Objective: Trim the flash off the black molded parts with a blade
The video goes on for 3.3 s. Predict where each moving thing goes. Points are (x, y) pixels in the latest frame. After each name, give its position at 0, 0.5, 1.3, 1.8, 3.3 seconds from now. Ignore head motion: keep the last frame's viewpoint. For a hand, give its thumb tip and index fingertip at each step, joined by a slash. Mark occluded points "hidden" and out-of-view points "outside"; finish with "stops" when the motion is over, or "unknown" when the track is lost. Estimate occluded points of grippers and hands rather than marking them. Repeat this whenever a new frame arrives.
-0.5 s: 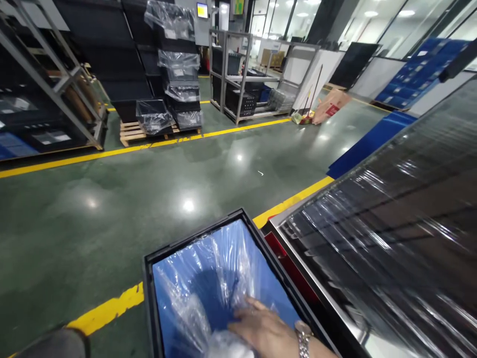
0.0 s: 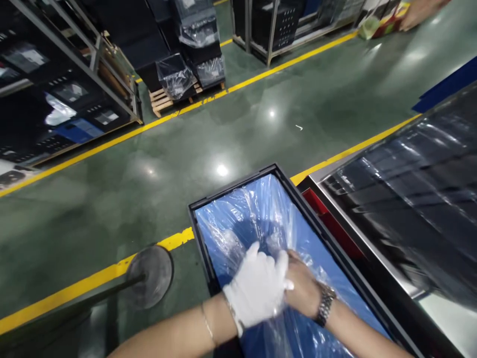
clear plastic liner bag: (268, 254) (273, 262) (282, 278) (276, 278) (273, 267)
left hand: (290, 284)/(283, 267) (278, 293)/(279, 283) (278, 284)/(269, 296) (256, 271)/(265, 263) (263, 278)/(259, 288)
right hand: (263, 274)/(272, 280) (272, 273)/(262, 275) (291, 280)/(301, 303) (286, 293)/(295, 314) (269, 275)/(268, 279)

